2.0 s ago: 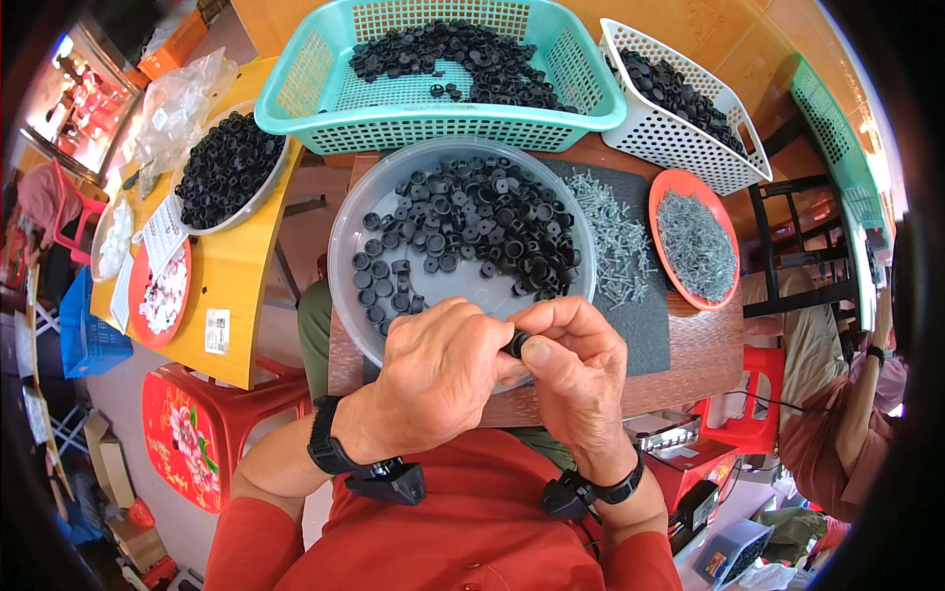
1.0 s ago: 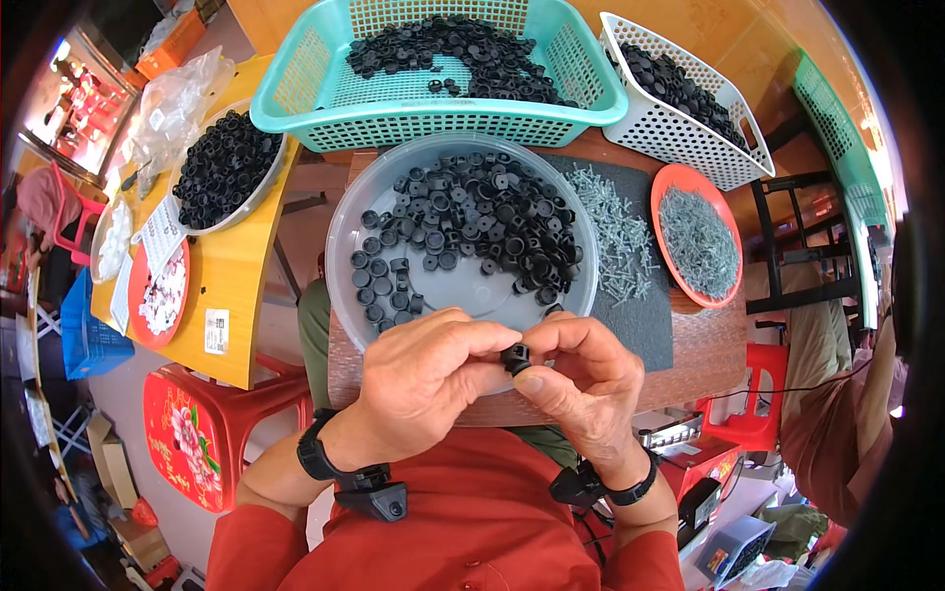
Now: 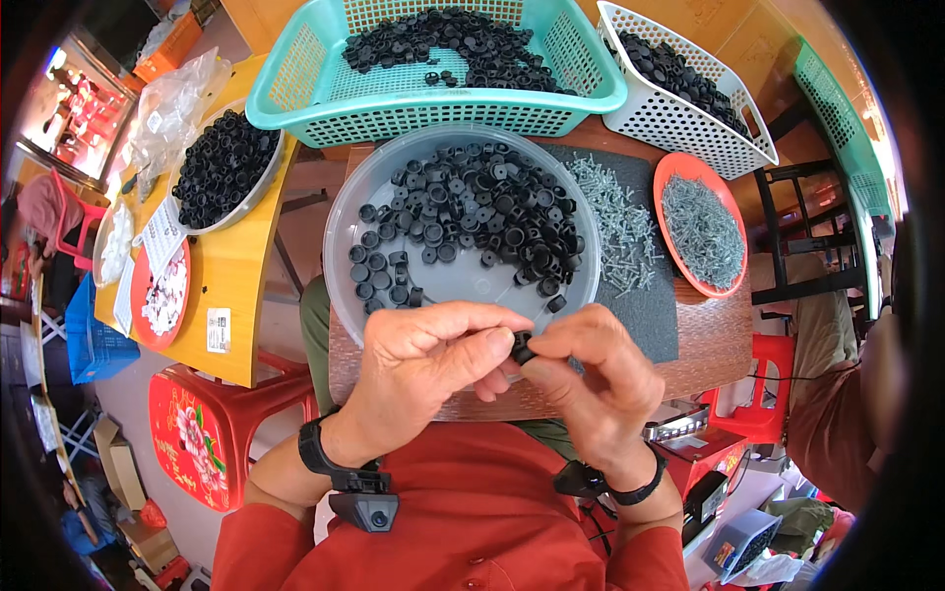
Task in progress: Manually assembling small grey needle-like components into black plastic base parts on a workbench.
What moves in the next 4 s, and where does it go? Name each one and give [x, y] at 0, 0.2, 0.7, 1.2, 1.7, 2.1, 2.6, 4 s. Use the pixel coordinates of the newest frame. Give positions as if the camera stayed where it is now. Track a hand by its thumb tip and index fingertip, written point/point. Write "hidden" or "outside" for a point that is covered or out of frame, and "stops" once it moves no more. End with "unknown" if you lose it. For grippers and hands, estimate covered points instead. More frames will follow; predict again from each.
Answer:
black plastic wheel assembly: [521, 347] [523, 343] [520, 331] [497, 328] [493, 320] [500, 325] [501, 335] [522, 320]
left hand: [504, 334]/[513, 328] [503, 332]/[516, 328] [500, 315]/[511, 316] [480, 295]/[504, 315] [470, 285]/[499, 315] [477, 290]/[502, 321] [481, 294]/[503, 318] [503, 321]/[518, 304]
right hand: [530, 369]/[543, 344] [538, 354]/[544, 328] [543, 329]/[540, 308] [516, 346]/[520, 314] [513, 338]/[515, 318] [513, 342]/[523, 326] [517, 344]/[529, 330] [539, 324]/[542, 315]

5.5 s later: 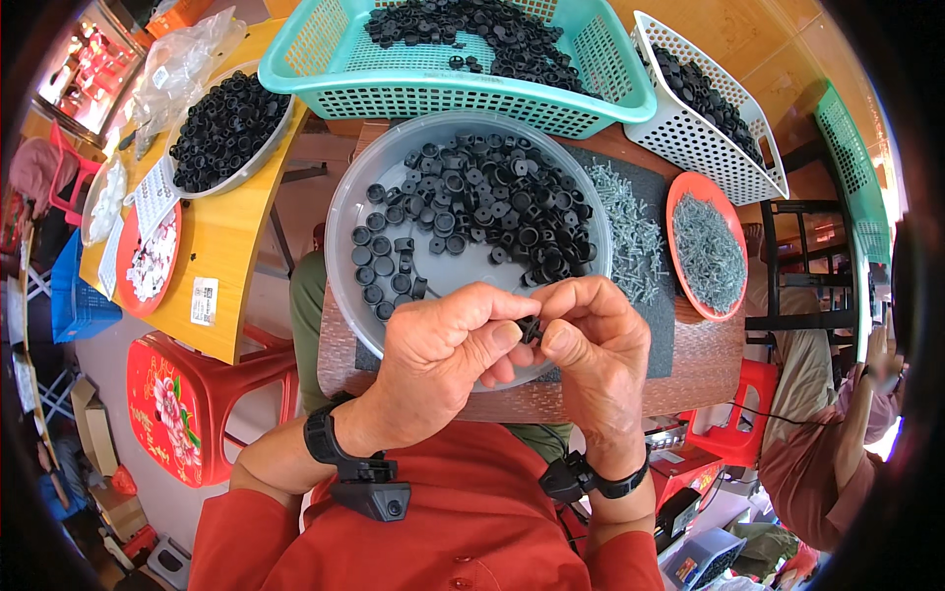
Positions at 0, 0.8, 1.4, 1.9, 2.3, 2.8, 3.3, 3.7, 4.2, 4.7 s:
black plastic wheel assembly: [529, 328] [534, 325] [524, 321] [519, 309] [530, 306] [677, 208] hidden hidden hidden hidden
left hand: [516, 328]/[530, 310] [503, 340]/[542, 313] [515, 321]/[527, 300] [496, 287]/[524, 310] [501, 282]/[531, 317] [450, 304]/[464, 305] [455, 281]/[466, 270] [483, 294]/[498, 262] [492, 298]/[499, 284] [517, 349]/[518, 317]
right hand: [544, 328]/[551, 310] [545, 314]/[550, 310] [551, 306]/[542, 310] [533, 340]/[555, 293] [532, 335]/[552, 290] [667, 218]/[672, 214] [751, 104]/[757, 113] [755, 114]/[773, 99] [640, 275]/[643, 261] [532, 339]/[543, 318]

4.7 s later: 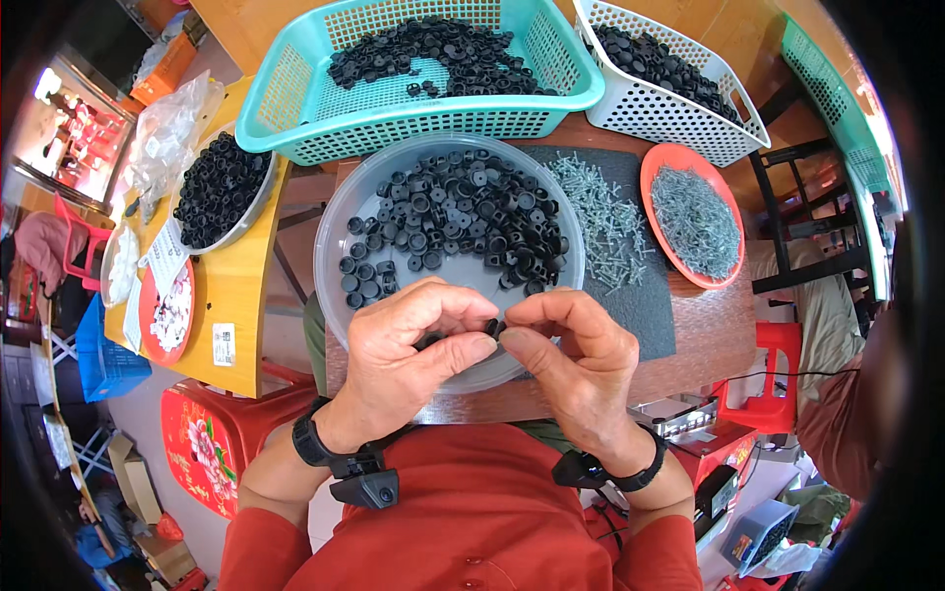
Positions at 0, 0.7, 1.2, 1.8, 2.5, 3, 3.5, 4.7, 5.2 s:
black plastic disc with hole: [495, 328] [473, 334] [474, 329] [483, 334] stops
small grey metal pin: hidden [579, 327] [557, 326] [521, 325] [505, 333] stops
left hand: [493, 348]/[489, 318] [470, 344]/[461, 316] [468, 338]/[467, 312] [472, 343]/[476, 316] [485, 345]/[485, 318] [485, 343]/[488, 320] [487, 347]/[486, 320] [492, 345]/[490, 322] [485, 334]/[484, 319]
right hand: [509, 337]/[515, 315] [603, 327]/[606, 314] [582, 322]/[588, 323] [538, 331]/[540, 311] [516, 339]/[528, 323] [516, 339]/[528, 330] [515, 339]/[531, 330] [511, 345]/[522, 333] [522, 338]/[529, 312]

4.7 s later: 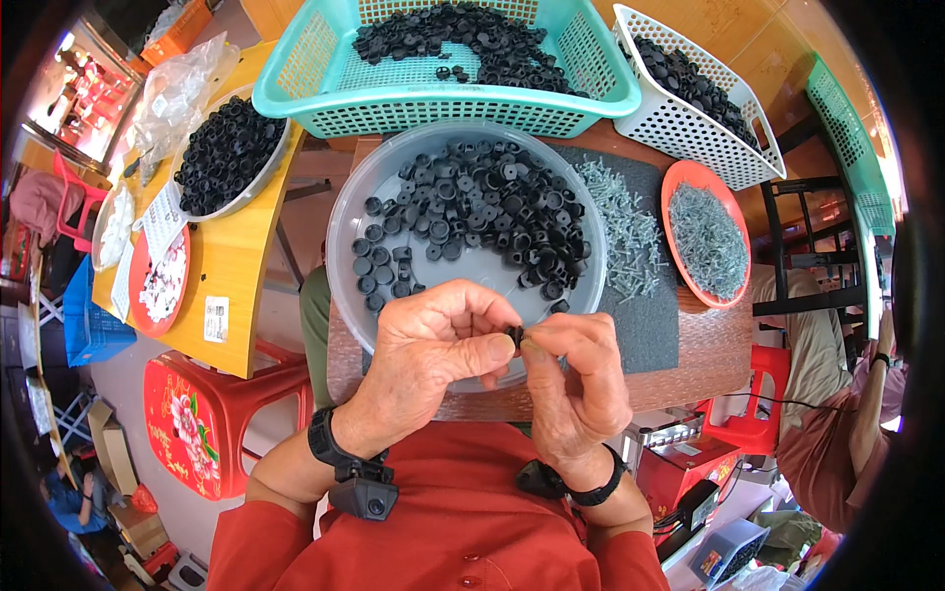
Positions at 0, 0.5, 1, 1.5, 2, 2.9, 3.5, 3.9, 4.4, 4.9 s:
black plastic disc with hole: [514, 335] [508, 331] [476, 304] [484, 305] [492, 305] [503, 317] [513, 317] [511, 314] [511, 314] [504, 319]
small grey metal pin: [524, 335] [524, 333] [491, 305] [499, 304] [502, 307] [516, 317] [528, 317] hidden hidden hidden
black plastic base cap: [560, 307] [557, 308] [555, 308] [531, 310] [522, 315] [538, 312] [538, 313] [536, 309] [533, 310] [524, 313]
left hand: [512, 346]/[508, 321] [504, 334]/[503, 317] [470, 307]/[468, 292] [479, 311]/[475, 294] [485, 307]/[481, 292] [499, 328]/[494, 304] [515, 336]/[506, 303] [514, 333]/[509, 305] [516, 328]/[507, 308] [513, 339]/[504, 305]
right hand: [527, 346]/[543, 336] [538, 340]/[552, 315] [570, 294]/[567, 274] [536, 330]/[543, 302] [515, 337]/[541, 298] [546, 325]/[545, 296] [551, 322]/[542, 285] [550, 318]/[541, 282] [546, 319]/[545, 288] [540, 318]/[538, 293]

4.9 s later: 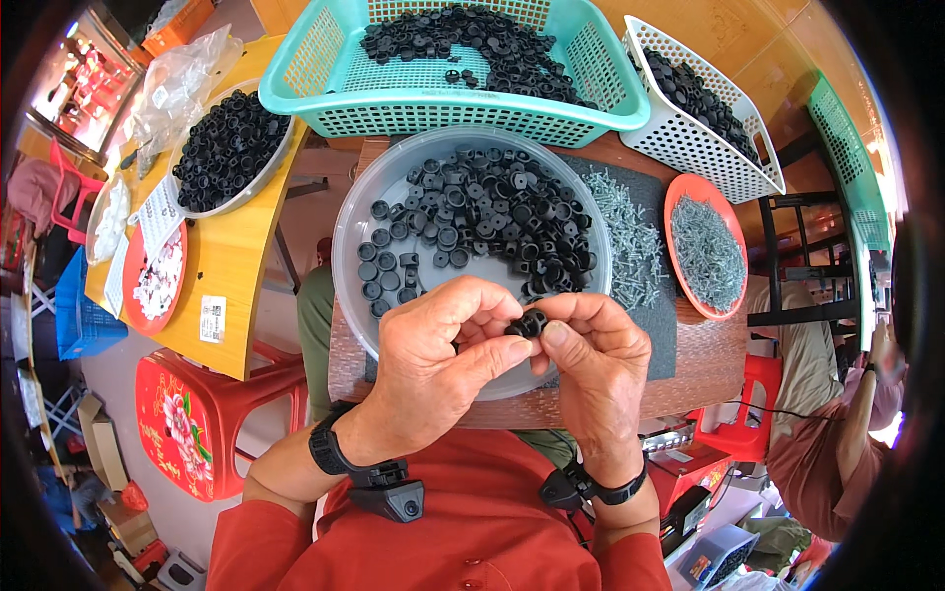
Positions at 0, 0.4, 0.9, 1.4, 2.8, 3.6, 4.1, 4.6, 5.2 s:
left hand: [524, 349]/[515, 314] [527, 349]/[520, 304] [521, 356]/[519, 305] [521, 355]/[516, 311] [538, 349]/[498, 329] [459, 290]/[452, 263] [505, 296]/[525, 273] [512, 311]/[527, 297] [512, 309]/[517, 293]
right hand: [550, 328]/[549, 303] [545, 325]/[543, 306] [542, 325]/[540, 308] [543, 324]/[539, 311] [537, 325]/[529, 317] [767, 148]/[766, 140] [651, 260]/[651, 247] [631, 315]/[632, 303] [599, 324]/[601, 312]

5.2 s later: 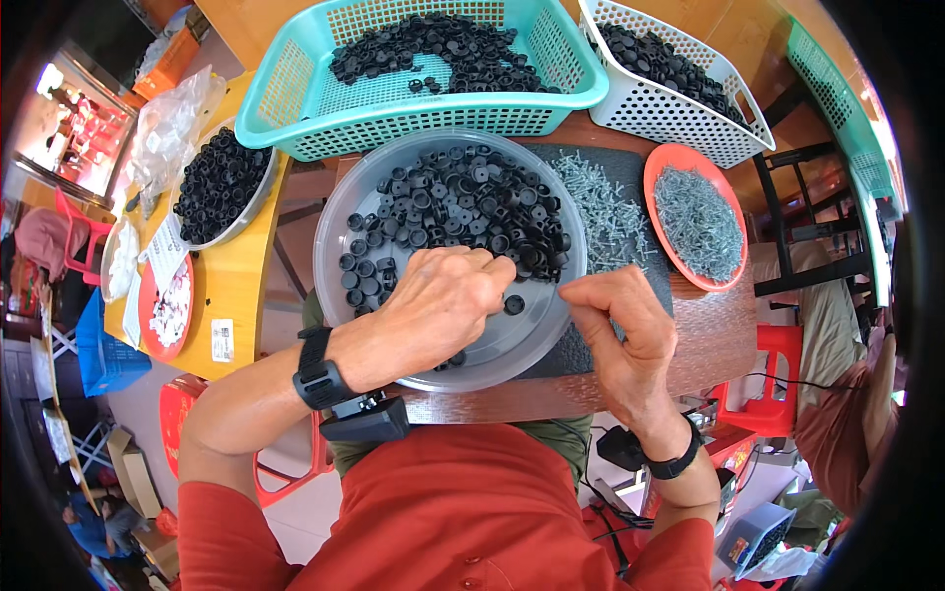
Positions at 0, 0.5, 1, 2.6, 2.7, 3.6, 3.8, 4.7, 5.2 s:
black plastic disc with hole: hidden [510, 324] [492, 317] [480, 337] [481, 337] [491, 330] [490, 329] [474, 321] [462, 312]
small grey metal pin: hidden hidden hidden hidden hidden [502, 334] [502, 333] [493, 325] [478, 312]
left hand: [492, 302]/[493, 286] [504, 343]/[510, 317] [491, 334]/[490, 302] [474, 337]/[479, 320] [474, 337]/[478, 320] [483, 335]/[486, 311] [486, 341]/[486, 313] [473, 335]/[475, 309] [463, 322]/[458, 299]
right hand: [579, 308]/[575, 295] [526, 323]/[531, 306] [509, 322]/[516, 310] [635, 297]/[629, 286] [634, 297]/[629, 286] [522, 335]/[533, 333] [525, 337]/[527, 340] [531, 330]/[538, 309] [528, 317]/[533, 306]

